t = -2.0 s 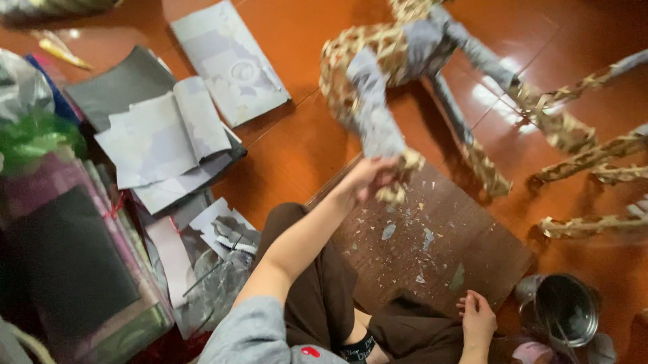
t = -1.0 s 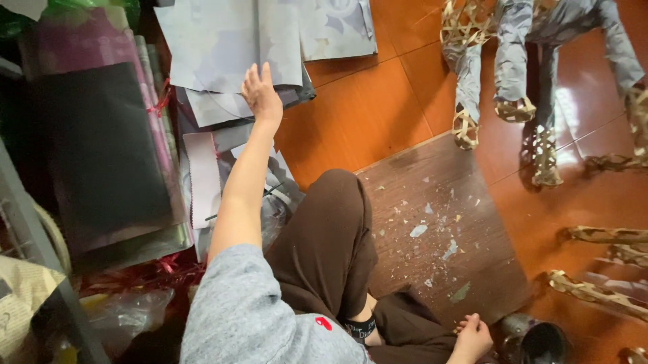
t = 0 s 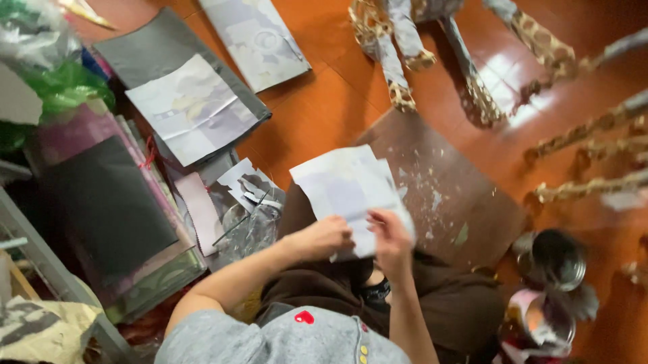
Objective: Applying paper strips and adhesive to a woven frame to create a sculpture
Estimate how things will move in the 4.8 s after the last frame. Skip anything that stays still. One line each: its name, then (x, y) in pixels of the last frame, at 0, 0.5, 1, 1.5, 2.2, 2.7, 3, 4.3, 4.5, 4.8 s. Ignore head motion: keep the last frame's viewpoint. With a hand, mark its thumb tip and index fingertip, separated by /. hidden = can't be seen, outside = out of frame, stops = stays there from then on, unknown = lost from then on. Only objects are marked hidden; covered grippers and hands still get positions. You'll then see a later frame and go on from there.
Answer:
long grey patterned paper sheet: (349, 197) (381, 237) (379, 236) (377, 241) (428, 239) (427, 236) (429, 237) (471, 210) (455, 203) (466, 204)
small grey patterned paper sheet: hidden hidden hidden hidden (305, 172) (27, 157) (79, 209) (104, 202) stops
left hand: (343, 241)/(346, 246) (356, 258)/(368, 257) (357, 223)/(348, 213) (353, 222)/(355, 215) (243, 170)/(235, 159) (23, 181)/(20, 165) (120, 218)/(111, 225) (403, 192)/(404, 175) (414, 197)/(416, 181) (424, 198)/(423, 188)
right hand: (375, 223)/(371, 212) (345, 234)/(348, 238) (347, 233)/(351, 235) (365, 225)/(364, 225) (500, 270)/(503, 254) (488, 258)/(496, 245) (480, 253)/(490, 243) (484, 249)/(494, 249) (465, 239)/(462, 236) (475, 234)/(474, 236)

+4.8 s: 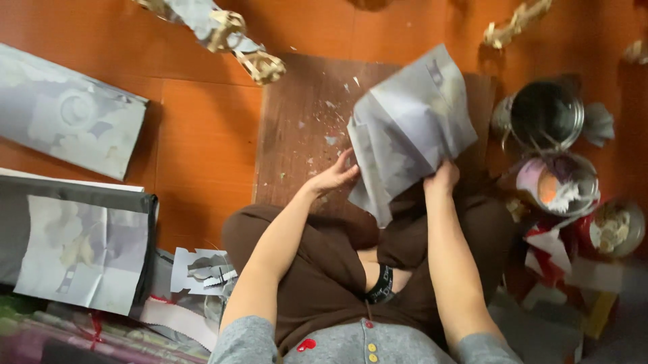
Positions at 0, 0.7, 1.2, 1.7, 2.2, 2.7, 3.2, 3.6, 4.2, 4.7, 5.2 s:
long grey patterned paper sheet: (410, 129) (396, 124) (378, 123) (353, 127) (354, 116) (351, 113) (359, 121) stops
thin wooden glue brush: (545, 150) (545, 150) (545, 150) (545, 150) (545, 150) (545, 150) (545, 150) (545, 137) (515, 137) (513, 144) (394, 187)
left hand: (361, 167)/(356, 146) (371, 170)/(374, 160) (279, 141)/(270, 117) (246, 155)/(249, 153) (252, 158)/(252, 149) (249, 156)/(247, 150) (254, 154)/(250, 148) (250, 155)/(249, 149) (248, 147)/(249, 145) (258, 157)/(250, 153) (252, 163)/(244, 156)
right hand: (439, 152)/(440, 150) (394, 160)/(390, 153) (428, 161)/(436, 145) (455, 165)/(466, 164) (386, 124)/(394, 104) (457, 130)/(464, 131) (480, 143)/(483, 144) (547, 120)/(548, 143) (502, 162)/(492, 157) (495, 162)/(490, 155) (384, 206)/(380, 203)

